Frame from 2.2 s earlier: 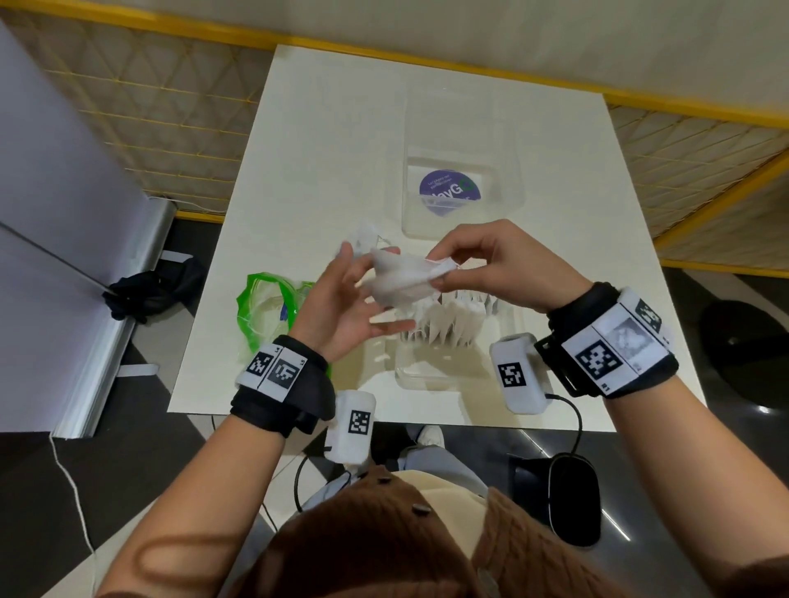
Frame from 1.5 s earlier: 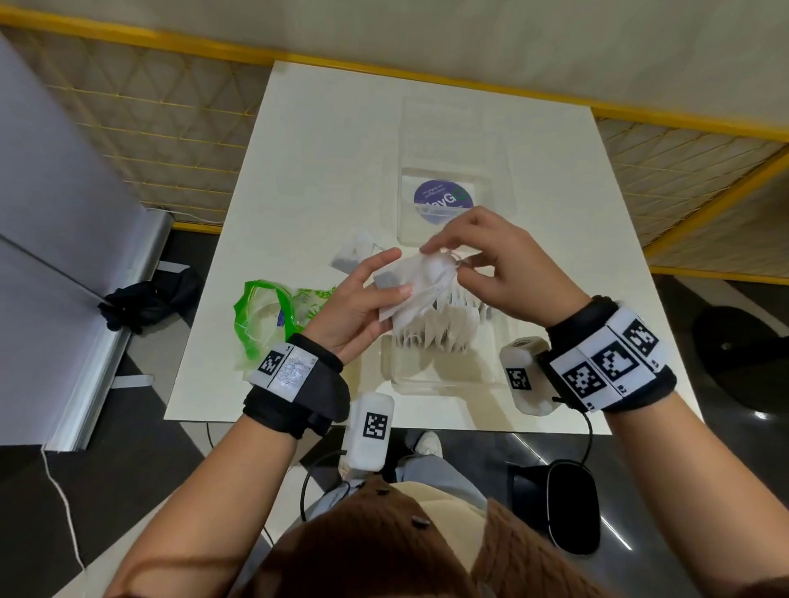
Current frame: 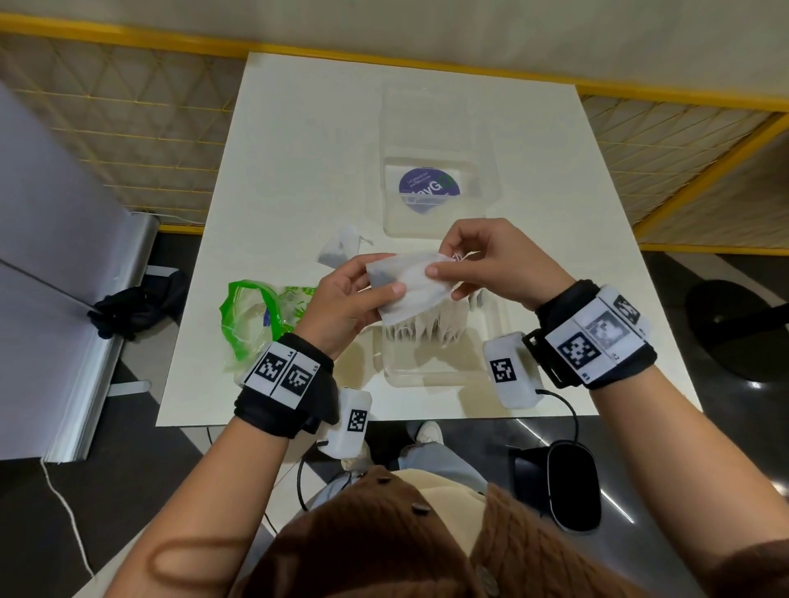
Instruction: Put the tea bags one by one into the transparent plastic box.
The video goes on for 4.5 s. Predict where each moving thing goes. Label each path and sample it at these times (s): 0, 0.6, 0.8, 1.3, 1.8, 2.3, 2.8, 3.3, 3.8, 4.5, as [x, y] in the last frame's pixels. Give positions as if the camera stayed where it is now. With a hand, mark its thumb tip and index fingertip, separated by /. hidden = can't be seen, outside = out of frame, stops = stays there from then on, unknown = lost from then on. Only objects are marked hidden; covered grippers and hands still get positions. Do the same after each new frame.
white tea bag: [409, 285] [425, 286] [465, 295] [473, 319] [471, 320] [474, 320] hidden hidden hidden hidden
green printed plastic bag: [261, 323] [261, 323] [261, 323] [261, 323] [261, 323] [261, 323] [261, 323] [261, 323] [273, 332] [311, 318]
left hand: [397, 288]/[397, 260] [411, 289]/[405, 267] [422, 301]/[422, 279] [420, 306]/[414, 282] [404, 315]/[380, 276] [389, 326]/[377, 306] [385, 330]/[380, 310] [385, 330]/[379, 312] [223, 302]/[232, 284] [271, 333]/[262, 293]
right hand: [427, 271]/[445, 265] [452, 274]/[440, 263] [493, 275]/[482, 268] [486, 299]/[486, 301] [483, 319]/[469, 287] [491, 319]/[477, 283] [477, 335]/[461, 342] [440, 352]/[420, 349] [349, 316]/[330, 318] [324, 324]/[316, 324]

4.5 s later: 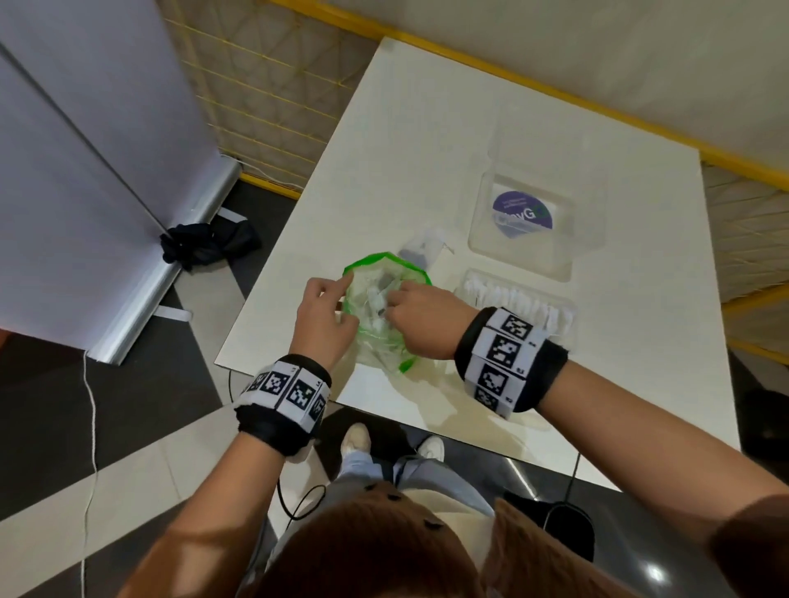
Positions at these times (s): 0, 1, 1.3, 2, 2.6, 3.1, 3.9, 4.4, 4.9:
white tea bag: [423, 249] [423, 249] [423, 249] [423, 249] [423, 249] [423, 249] [423, 249] [417, 253] [412, 265]
green printed plastic bag: [382, 308] [406, 309] [404, 313] [390, 303] [384, 309] [353, 306] stops
bunch of white tea bags: [377, 305] [398, 290] [400, 279] [375, 307] [381, 285] [417, 240] [369, 272] [334, 267] [338, 272]
left hand: [345, 312]/[348, 271] [369, 306]/[377, 263] [365, 310]/[374, 269] [372, 312]/[365, 267] [350, 313]/[353, 268] [330, 226]/[330, 213] [369, 222]/[404, 227] [342, 234]/[339, 225] [341, 240]/[344, 221]
right hand: [402, 320]/[390, 317] [392, 297]/[386, 281] [392, 278]/[390, 266] [381, 305]/[385, 308] [384, 286]/[396, 293] [417, 237]/[407, 227] [364, 295]/[366, 235] [420, 244]/[434, 222] [431, 254]/[435, 252]

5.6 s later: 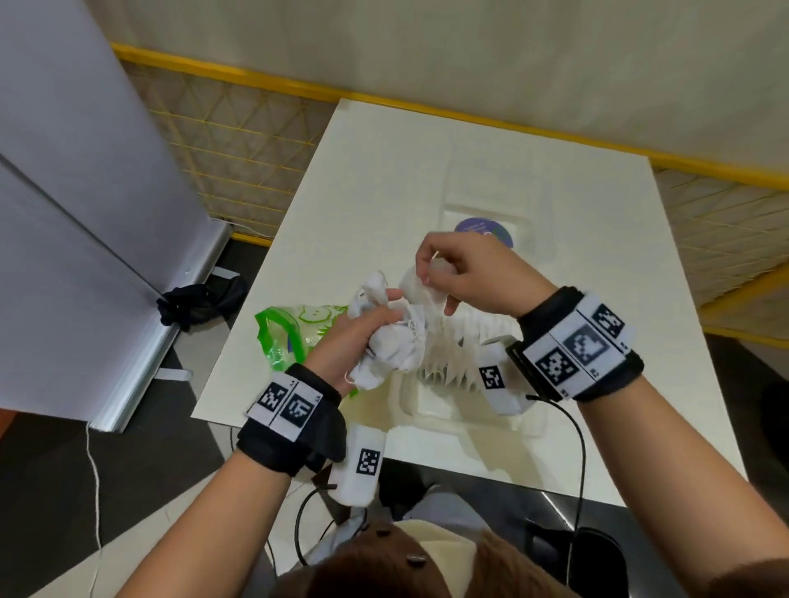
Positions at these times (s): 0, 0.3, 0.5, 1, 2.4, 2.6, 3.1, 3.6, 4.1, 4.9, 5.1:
white tea bag: [422, 286] [472, 316] [515, 323] [566, 347] [436, 198] [411, 273] [409, 274] [437, 266] [460, 284] [597, 368] [591, 375]
bunch of white tea bags: [387, 335] [449, 372] [459, 387] [500, 390] [388, 316] [363, 318] [363, 318] [394, 321] [417, 326] [511, 410] [523, 414]
left hand: [397, 306]/[404, 293] [470, 344]/[461, 322] [486, 362]/[480, 331] [517, 350]/[527, 347] [397, 302]/[405, 299] [381, 300]/[389, 300] [383, 298]/[394, 301] [422, 291]/[435, 283] [438, 303]/[435, 289] [561, 420]/[561, 397] [581, 422]/[574, 396]
right hand: [428, 269]/[420, 275] [438, 315]/[468, 325] [505, 309]/[508, 318] [540, 322]/[538, 332] [462, 207]/[438, 185] [426, 250]/[395, 247] [427, 269]/[405, 267] [460, 256]/[431, 251] [476, 281]/[464, 271] [630, 368]/[618, 354] [620, 376]/[611, 365]

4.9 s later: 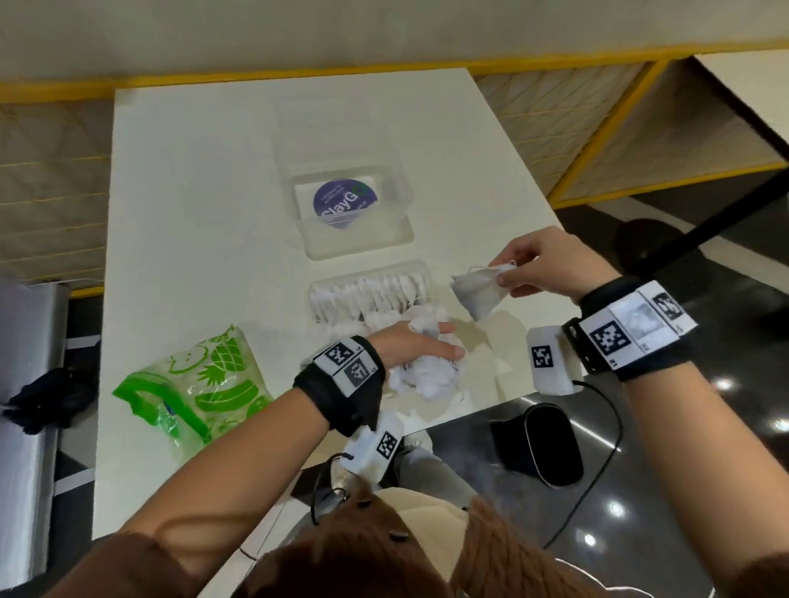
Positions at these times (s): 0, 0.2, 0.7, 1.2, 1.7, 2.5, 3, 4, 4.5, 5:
white tea bag: [480, 291] [477, 299] [455, 314] [463, 329] [491, 324] [474, 319] [435, 324] [433, 317] [405, 327] [409, 328]
bunch of white tea bags: [424, 363] [437, 359] [421, 365] [425, 354] [441, 347] [433, 348] [414, 354] [387, 337] [308, 329] [299, 344]
left hand: [467, 352]/[462, 330] [484, 345]/[474, 321] [454, 342]/[451, 342] [448, 325]/[439, 319] [452, 309]/[433, 324] [438, 316]/[430, 331] [419, 317]/[413, 329] [398, 297]/[404, 313] [307, 287]/[332, 288] [300, 303]/[319, 304]
right hand: [504, 280]/[492, 271] [501, 289]/[491, 282] [471, 306]/[465, 301] [473, 321]/[473, 320] [507, 314]/[505, 313] [486, 310]/[487, 309] [439, 320]/[442, 314] [442, 322]/[430, 292] [415, 327]/[397, 307] [415, 355]/[417, 327]

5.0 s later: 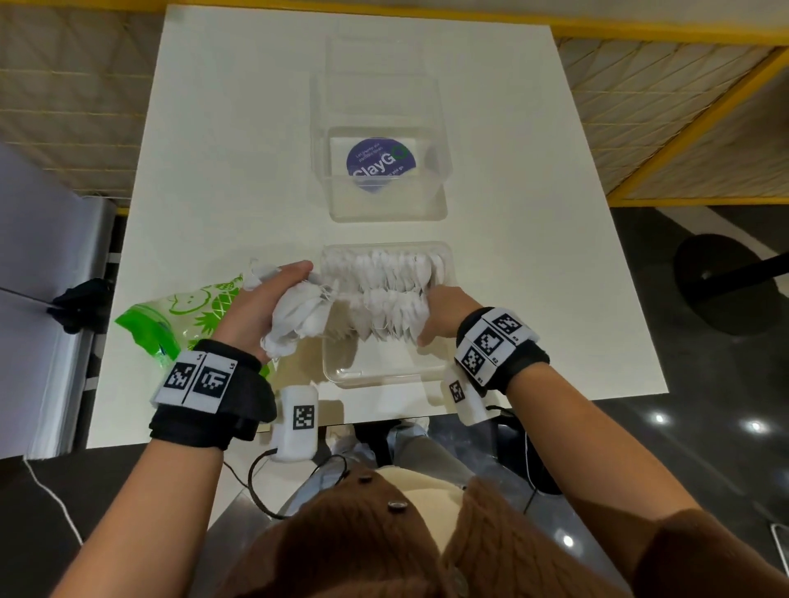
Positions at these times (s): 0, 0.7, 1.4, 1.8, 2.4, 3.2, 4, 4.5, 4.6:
bunch of white tea bags: [297, 311] [294, 326] [326, 296] [278, 292] [237, 282] [233, 278] [240, 292] stops
white tea bag: hidden hidden hidden [326, 262] [288, 255] [280, 229] [273, 252] [294, 234] [301, 241]
left hand: [307, 267]/[324, 273] [305, 281]/[319, 287] [331, 245]/[336, 245] [302, 266]/[313, 232] [254, 246]/[281, 228] [258, 245]/[273, 226] [269, 250]/[280, 225] [271, 256]/[268, 253] [266, 253]/[261, 258]
right hand: [419, 343]/[429, 313] [417, 340]/[427, 293] [377, 235]/[390, 251] [312, 253]/[323, 245] [263, 230]/[268, 228] [292, 207]/[286, 188] [261, 238]/[280, 251] [310, 213]/[324, 227] [323, 211]/[338, 219]

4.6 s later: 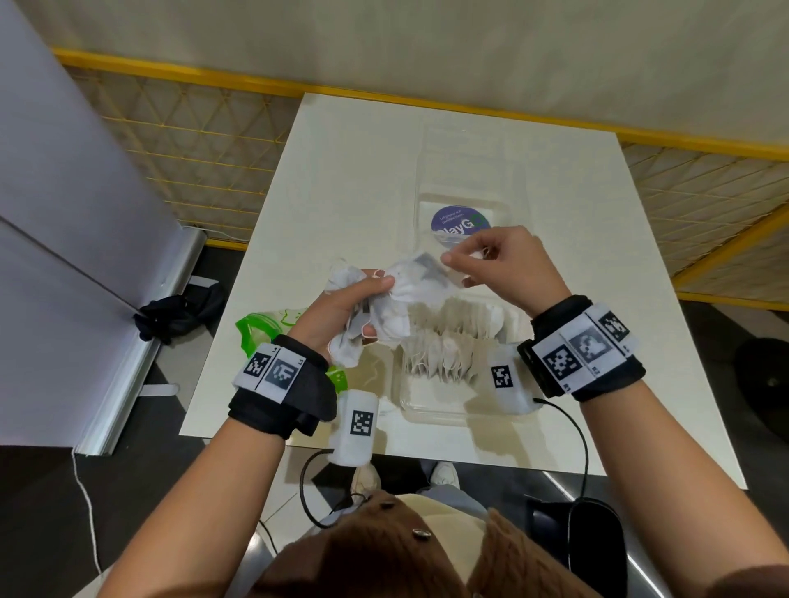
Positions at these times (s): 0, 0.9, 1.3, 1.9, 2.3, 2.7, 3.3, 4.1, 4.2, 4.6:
bunch of white tea bags: [362, 312] [365, 290] [363, 299] [357, 304] [360, 304] [369, 306] [389, 312] [423, 278] [425, 278] [401, 285]
white tea bag: [422, 275] [431, 275] [411, 325] [438, 304] [456, 301] [454, 303] [435, 307] [465, 300] [467, 299] [456, 287]
left hand: [393, 280]/[390, 283] [393, 275]/[386, 270] [410, 297]/[416, 289] [384, 264]/[394, 283] [391, 288]/[389, 292] [396, 284]/[394, 275] [427, 297]/[417, 293] [467, 306]/[469, 264] [469, 303]/[460, 291] [441, 266]/[441, 275]
right hand: [443, 254]/[451, 262] [427, 274]/[418, 255] [410, 317]/[414, 303] [444, 277]/[439, 267] [463, 288]/[462, 278] [455, 282]/[467, 275] [428, 278]/[439, 283] [457, 308]/[464, 262] [459, 303]/[468, 259] [453, 301]/[471, 294]

